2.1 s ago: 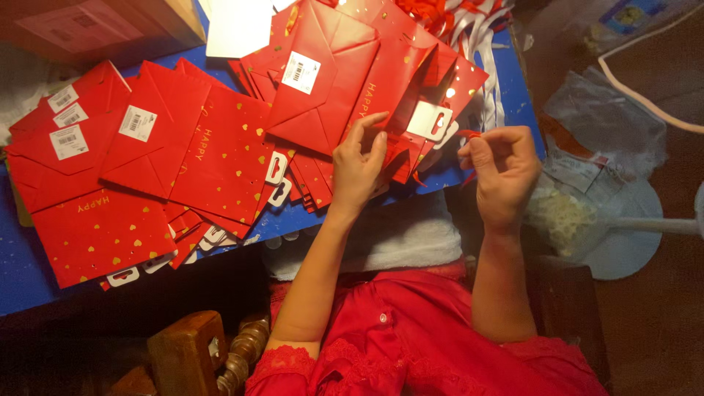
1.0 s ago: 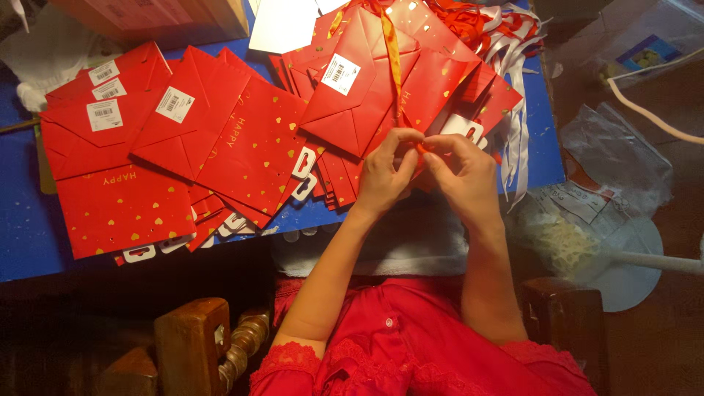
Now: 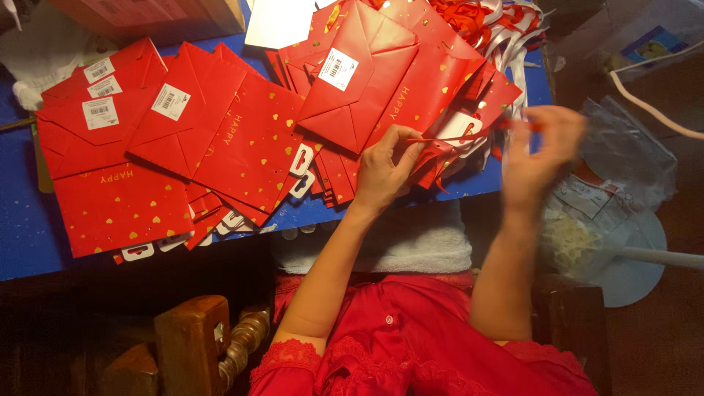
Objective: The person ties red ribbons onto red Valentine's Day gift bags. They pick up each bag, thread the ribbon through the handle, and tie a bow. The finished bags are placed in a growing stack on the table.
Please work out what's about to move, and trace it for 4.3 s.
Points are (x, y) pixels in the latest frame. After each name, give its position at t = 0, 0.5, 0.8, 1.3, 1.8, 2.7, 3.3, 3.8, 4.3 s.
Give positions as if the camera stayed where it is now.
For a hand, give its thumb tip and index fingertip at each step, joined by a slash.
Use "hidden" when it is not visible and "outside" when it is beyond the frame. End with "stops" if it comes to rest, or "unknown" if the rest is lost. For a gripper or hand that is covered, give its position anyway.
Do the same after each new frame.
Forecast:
red Valentine's gift bag with gold hearts: (391, 86) (387, 90) (391, 93) (392, 91) (392, 91) (393, 95) (371, 109) stops
red satin ribbon: (484, 132) (521, 158) (524, 161) (530, 160) (535, 158) (534, 167) (524, 174) (404, 146) (404, 144)
left hand: (420, 144)/(416, 138) (411, 153)/(413, 142) (415, 154)/(413, 148) (419, 150)/(416, 142) (416, 148)/(417, 136) (422, 146)/(421, 133) (407, 145)/(405, 143) (357, 123)/(361, 120) (411, 153)/(410, 125)
right hand: (520, 126)/(524, 122) (407, 150)/(421, 139) (411, 154)/(424, 145) (439, 146)/(437, 139) (445, 146)/(450, 146) (435, 148)/(441, 148) (424, 142)/(428, 146) stops

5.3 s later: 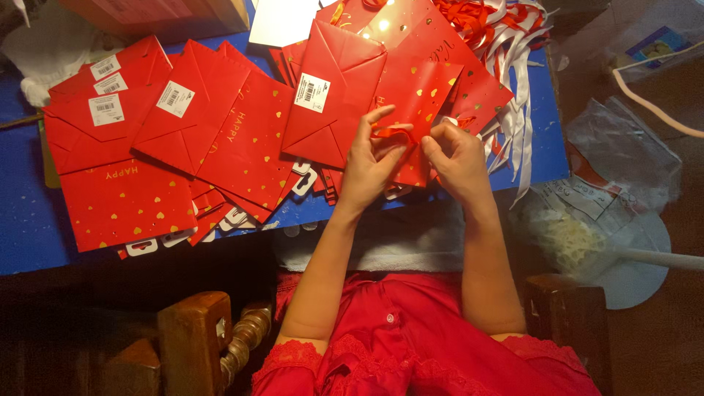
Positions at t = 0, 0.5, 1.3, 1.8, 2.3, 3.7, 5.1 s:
red satin ribbon: (392, 131) (390, 132) (380, 119) (382, 106) (388, 108) (361, 118) (344, 118)
left hand: (404, 146)/(392, 109) (410, 139)/(396, 107) (400, 141)/(359, 96) (413, 139)/(403, 136) (412, 148)/(412, 135) (407, 141)/(408, 136) (297, 110)/(312, 99)

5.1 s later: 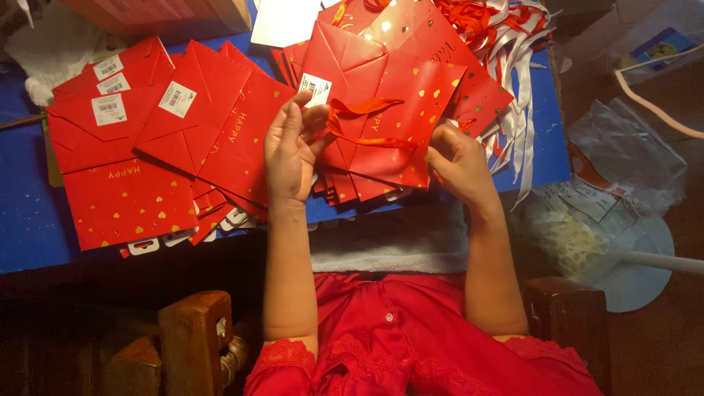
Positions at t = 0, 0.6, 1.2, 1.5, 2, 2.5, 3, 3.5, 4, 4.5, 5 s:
red satin ribbon: (339, 119) (324, 118) (308, 127) (321, 161) (393, 163) (394, 161) (393, 163) (396, 172) (387, 167) (390, 159) (391, 160)
left hand: (292, 111)/(308, 99) (295, 108)/(273, 77) (236, 113)/(179, 85) (250, 104)/(219, 76) (423, 101)/(422, 92) (419, 101)/(416, 95) (417, 106)/(418, 99) (422, 107)/(418, 110) (414, 108)/(417, 101) stops
right hand: (426, 151)/(427, 150) (428, 149)/(428, 149) (427, 143)/(427, 144) (423, 142)/(421, 127) (438, 125)/(444, 92) (433, 127)/(443, 95) (435, 105)/(434, 88) (437, 105)/(434, 99) (438, 103)/(440, 104) (448, 99)/(450, 87) (437, 101)/(435, 101)

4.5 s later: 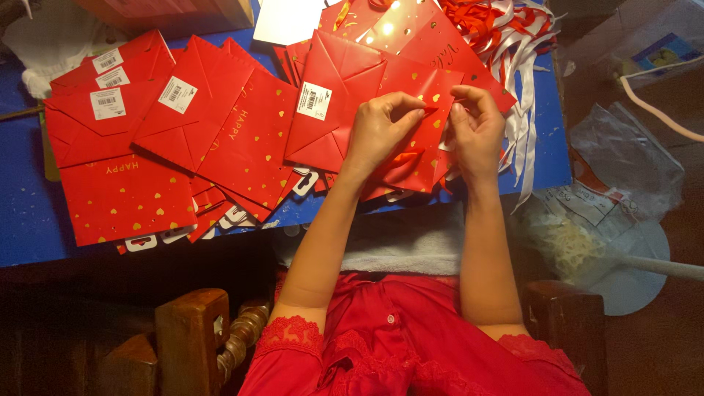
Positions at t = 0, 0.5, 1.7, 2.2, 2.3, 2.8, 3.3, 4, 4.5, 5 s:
red satin ribbon: (396, 162) (397, 162) (399, 158) (393, 144) (386, 139) (391, 134) (400, 133) (412, 132) (411, 134) (411, 142)
left hand: (420, 111)/(421, 104) (420, 113)/(422, 104) (422, 109)/(422, 102) (403, 92)/(411, 88) (396, 84)/(401, 82) (397, 86)/(398, 81) (409, 102)/(413, 92) (416, 104)/(418, 99) (416, 106)/(418, 100) (421, 113)/(416, 102)
right hand: (456, 103)/(459, 90) (445, 104)/(443, 103) (455, 105)/(463, 85) (442, 106)/(439, 105) (439, 105)/(436, 106) (449, 105)/(450, 105) (446, 112)/(451, 91) (467, 101)/(475, 95) (444, 109)/(451, 93) (453, 102)/(449, 107)

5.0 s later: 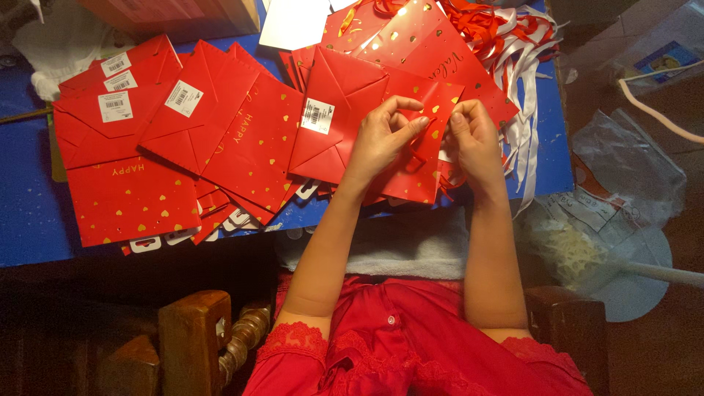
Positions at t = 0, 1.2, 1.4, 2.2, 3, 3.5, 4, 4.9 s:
red Valentine's gift bag with gold hearts: (376, 124) (375, 132) (373, 137) (380, 156) (426, 109) (388, 111) (385, 110) (382, 105)
red satin ribbon: (414, 148) (470, 116) (457, 143) hidden hidden hidden hidden hidden
red satin ribbon: hidden hidden hidden hidden hidden hidden (508, 165) (522, 161)
left hand: (424, 121)/(419, 110) (426, 144)/(418, 99) (422, 151)/(428, 116) (394, 197)/(409, 170) (448, 175)/(454, 154) (463, 169)/(441, 118) (440, 163)/(432, 119) (444, 155)/(425, 124)
right hand: (455, 111)/(452, 116) (545, 116)/(531, 113) (508, 121)/(490, 110) (450, 191)/(464, 146) (474, 165)/(485, 138) (460, 179)/(454, 167) (519, 178)/(518, 164) (542, 169)/(547, 175)

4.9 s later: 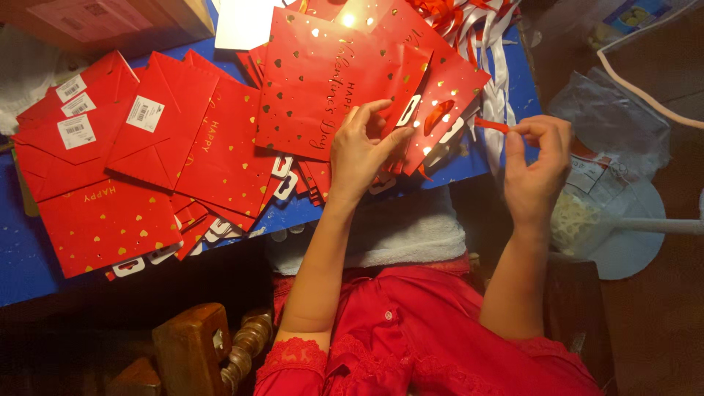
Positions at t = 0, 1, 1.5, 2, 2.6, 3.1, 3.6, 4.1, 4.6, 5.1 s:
red satin ribbon: (491, 125) (403, 152) (406, 155) (403, 155) (405, 156) (401, 147) (404, 151) (403, 148) (405, 143) (392, 136)
left hand: (412, 130)/(388, 102) (381, 136)/(379, 97) (381, 137)/(381, 101) (380, 139)/(384, 110) (381, 137)/(384, 109) (381, 136)/(386, 110) (381, 134)/(386, 111) (380, 135)/(387, 112) (380, 133)/(385, 107) (383, 124)/(377, 125)
right hand: (512, 131)/(517, 136) (397, 125)/(403, 108) (394, 130)/(398, 123) (391, 128)/(392, 128) (391, 133)/(400, 125) (403, 125)/(401, 115) (400, 123)/(397, 118) (405, 122)/(401, 117) (409, 111)/(402, 112) (395, 123)/(397, 119)

